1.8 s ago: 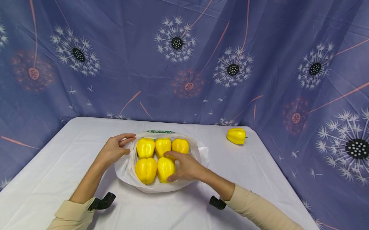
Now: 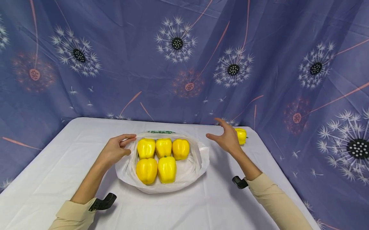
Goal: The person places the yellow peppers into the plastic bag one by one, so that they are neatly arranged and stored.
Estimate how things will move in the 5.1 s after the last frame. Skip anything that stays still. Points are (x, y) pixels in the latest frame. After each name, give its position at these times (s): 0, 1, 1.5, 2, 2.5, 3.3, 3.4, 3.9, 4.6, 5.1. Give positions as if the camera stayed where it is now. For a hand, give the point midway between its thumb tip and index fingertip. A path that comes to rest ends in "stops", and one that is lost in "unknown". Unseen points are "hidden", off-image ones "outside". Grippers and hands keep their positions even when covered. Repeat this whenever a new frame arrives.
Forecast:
right hand: (212, 127) (231, 124) (234, 128) (233, 131) (234, 133) (233, 133) (233, 134) (233, 133) (236, 134) (232, 131)

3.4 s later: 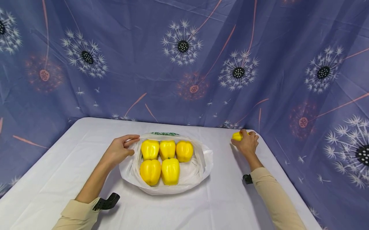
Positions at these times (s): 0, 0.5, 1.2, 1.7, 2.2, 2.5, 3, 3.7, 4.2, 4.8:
yellow bell pepper: (240, 138) (241, 138) (241, 138) (238, 135) (234, 133) (232, 132) (229, 133) (217, 133) (203, 137) (190, 149)
right hand: (238, 136) (237, 136) (240, 136) (237, 134) (235, 133) (233, 133) (230, 133) (217, 133) (203, 138) (191, 151)

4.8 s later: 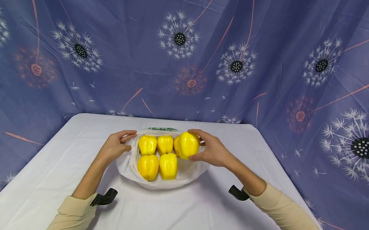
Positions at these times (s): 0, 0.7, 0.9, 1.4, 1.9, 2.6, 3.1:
yellow bell pepper: (188, 145) (189, 159) (189, 161) (188, 164) stops
right hand: (188, 146) (189, 160) (189, 162) (188, 166) stops

